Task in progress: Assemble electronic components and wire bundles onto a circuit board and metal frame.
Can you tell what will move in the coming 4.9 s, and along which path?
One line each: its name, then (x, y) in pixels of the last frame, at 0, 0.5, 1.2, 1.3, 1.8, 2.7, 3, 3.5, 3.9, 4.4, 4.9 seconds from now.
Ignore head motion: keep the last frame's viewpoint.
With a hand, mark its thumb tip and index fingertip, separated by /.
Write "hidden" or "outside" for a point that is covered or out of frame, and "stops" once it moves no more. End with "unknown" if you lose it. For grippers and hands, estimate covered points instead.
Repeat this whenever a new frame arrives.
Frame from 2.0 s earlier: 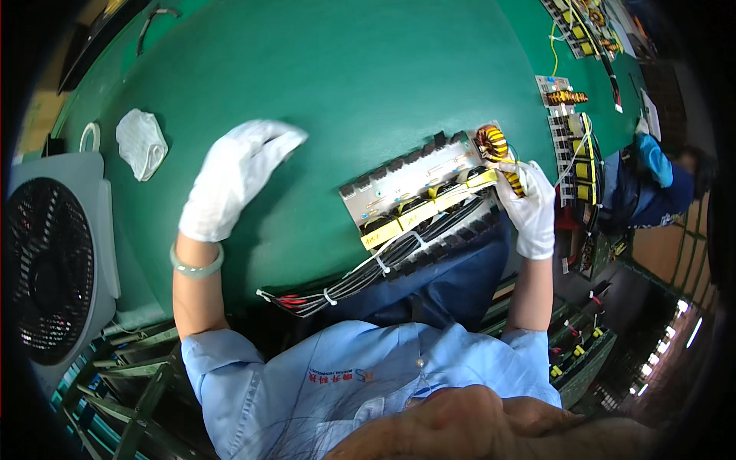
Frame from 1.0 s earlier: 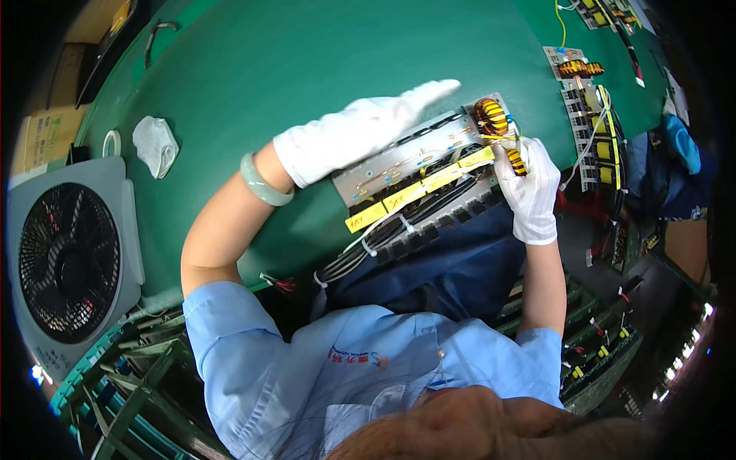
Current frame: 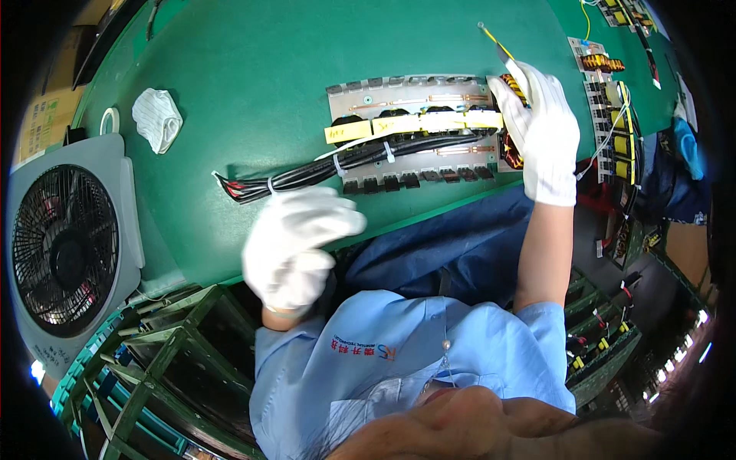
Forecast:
small metal scraper blade: (517, 76) (519, 77) (540, 94) (546, 106) (544, 111) (558, 114) (556, 110) (554, 131) (521, 82) (497, 59) (502, 65)
left hand: (334, 267)/(350, 217) (454, 250)/(475, 210) (463, 253)/(478, 195) (429, 247)/(439, 196) (410, 244)/(418, 189) (363, 214)/(353, 191) (343, 238)/(336, 230) (421, 230)/(407, 186) (424, 243)/(403, 193) (481, 191)/(481, 94) (431, 163)/(416, 77)
right hand: (498, 85)/(514, 70) (505, 89)/(519, 74) (513, 95)/(533, 80) (516, 100)/(539, 86) (514, 105)/(540, 90) (521, 96)/(538, 80) (517, 97)/(540, 86) (518, 106)/(544, 91) (500, 91)/(520, 73) (480, 75)/(497, 70) (494, 84)/(489, 50)

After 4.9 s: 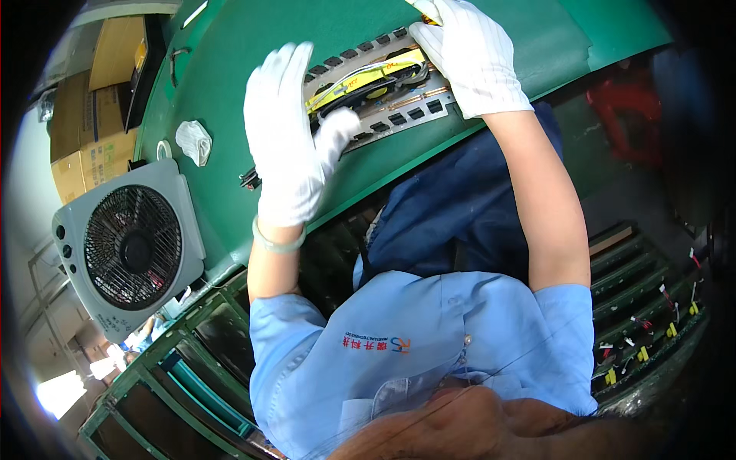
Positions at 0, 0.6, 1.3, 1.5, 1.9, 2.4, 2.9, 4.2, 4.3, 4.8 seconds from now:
circuit board with yellow transformers, coils and wires: (374, 87) (378, 82) (375, 103) (379, 101) (381, 97) (383, 95) (383, 91) (389, 91) (387, 91) (408, 112)
small metal scraper blade: (423, 7) (429, 5) (502, 96) (490, 90) (481, 90) (572, 112) (553, 110) (554, 113) (553, 113) (572, 107)
left hand: (370, 120)/(317, 57) (379, 138)/(336, 76) (364, 179)/(313, 135) (377, 165)/(349, 122) (339, 151)/(350, 120) (337, 138)/(335, 120) (333, 130)/(328, 112) (326, 132)/(311, 84) (315, 138)/(304, 91) (341, 177)/(334, 128)
right hand: (423, 28)/(406, 0) (424, 30)/(431, 8) (450, 65)/(469, 32) (443, 62)/(460, 29) (444, 65)/(458, 29) (541, 98)/(542, 79) (529, 98)/(529, 87) (529, 102)/(530, 91) (528, 102)/(529, 89) (544, 101)/(543, 86)

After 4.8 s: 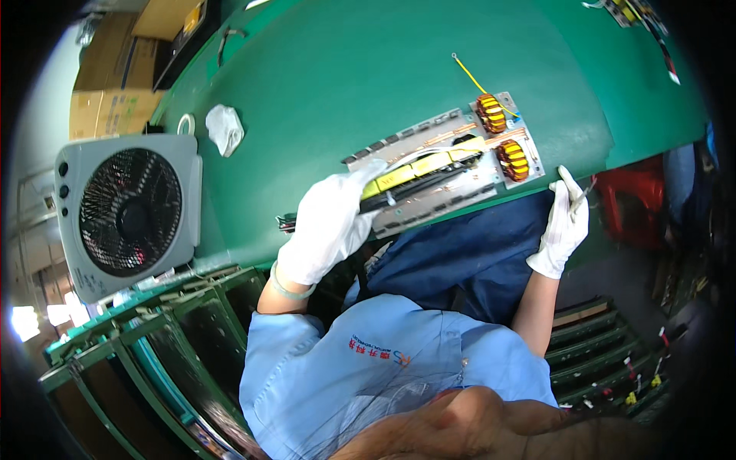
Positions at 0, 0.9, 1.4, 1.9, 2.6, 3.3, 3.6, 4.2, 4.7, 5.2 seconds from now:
circuit board with yellow transformers, coils and wires: (446, 168) (427, 176) (445, 173) (427, 123) (424, 106) (420, 117) (417, 136) (423, 135) (424, 144) (422, 137)
small metal scraper blade: (583, 194) (596, 203) (555, 179) (519, 50) (565, 52) (561, 61) (560, 87) (576, 102) (581, 167) (500, 171)
left hand: (368, 209)/(377, 163) (368, 242)/(364, 201) (376, 217)/(374, 180) (333, 132)/(335, 108) (329, 114)/(328, 116) (326, 116)/(332, 111) (336, 141)/(342, 114) (340, 118)/(349, 109) (346, 135)/(347, 124) (327, 117)/(332, 107)
right hand: (560, 184)/(563, 170) (576, 185)/(580, 170) (531, 168)/(540, 140) (500, 80)/(505, 84) (550, 60)/(532, 62) (534, 66)/(526, 72) (530, 91)/(526, 114) (555, 102)/(527, 111) (566, 177)/(566, 150) (504, 187)/(514, 163)

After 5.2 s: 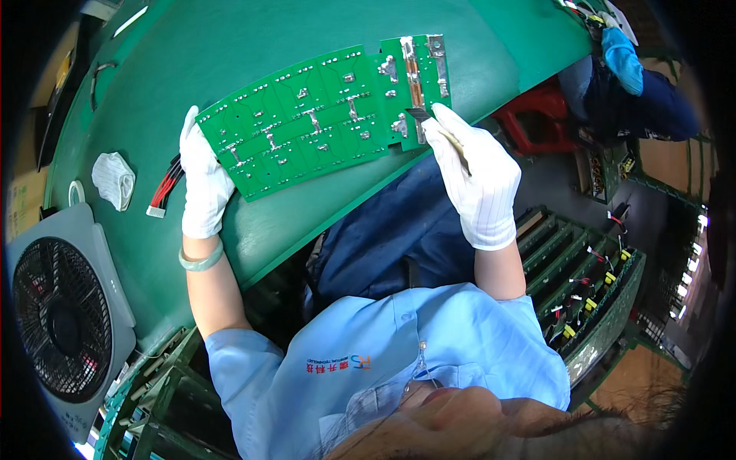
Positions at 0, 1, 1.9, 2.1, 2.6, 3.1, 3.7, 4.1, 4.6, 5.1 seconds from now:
small metal scraper blade: (428, 122) (413, 136) (408, 136) (409, 142) (409, 144) (410, 145) (415, 138) (414, 138) stops
left hand: (219, 127)/(222, 114) (221, 130)/(211, 105) (226, 127)/(230, 112) (229, 131)/(232, 114) (226, 129)/(230, 112) (227, 128)/(231, 116) (230, 130)/(232, 118) (227, 129)/(229, 116) (230, 129)/(231, 116) (243, 141)/(241, 123)
right hand: (434, 136)/(442, 109) (426, 149)/(429, 122) (418, 149)/(419, 123) (419, 155)/(420, 128) (419, 155)/(419, 130) (423, 156)/(423, 138) (423, 154)/(423, 132) (421, 155)/(423, 133) (415, 156)/(418, 135) (415, 157)/(415, 135)

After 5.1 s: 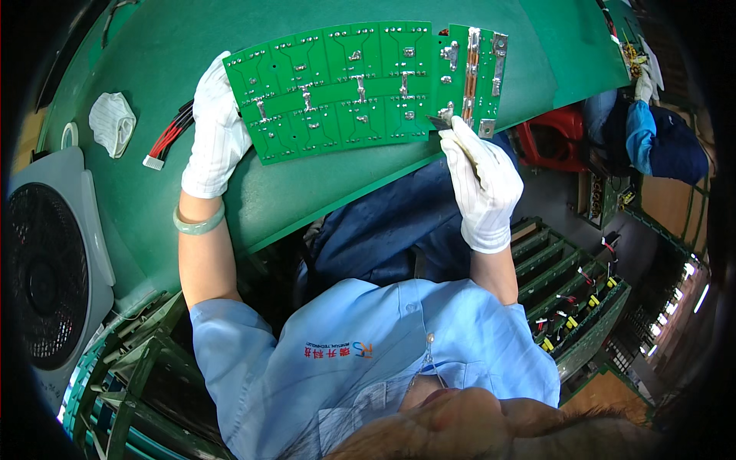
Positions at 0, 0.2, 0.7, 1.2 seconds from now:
small metal scraper blade: (444, 129) (447, 136) (434, 195) (433, 206)
left hand: (264, 97)/(266, 77) (257, 85)/(264, 72) (252, 82)/(259, 73) (249, 83)/(260, 70)
right hand: (446, 147)/(454, 126) (454, 152)/(459, 133) (436, 199)/(442, 191) (412, 206)/(435, 203)

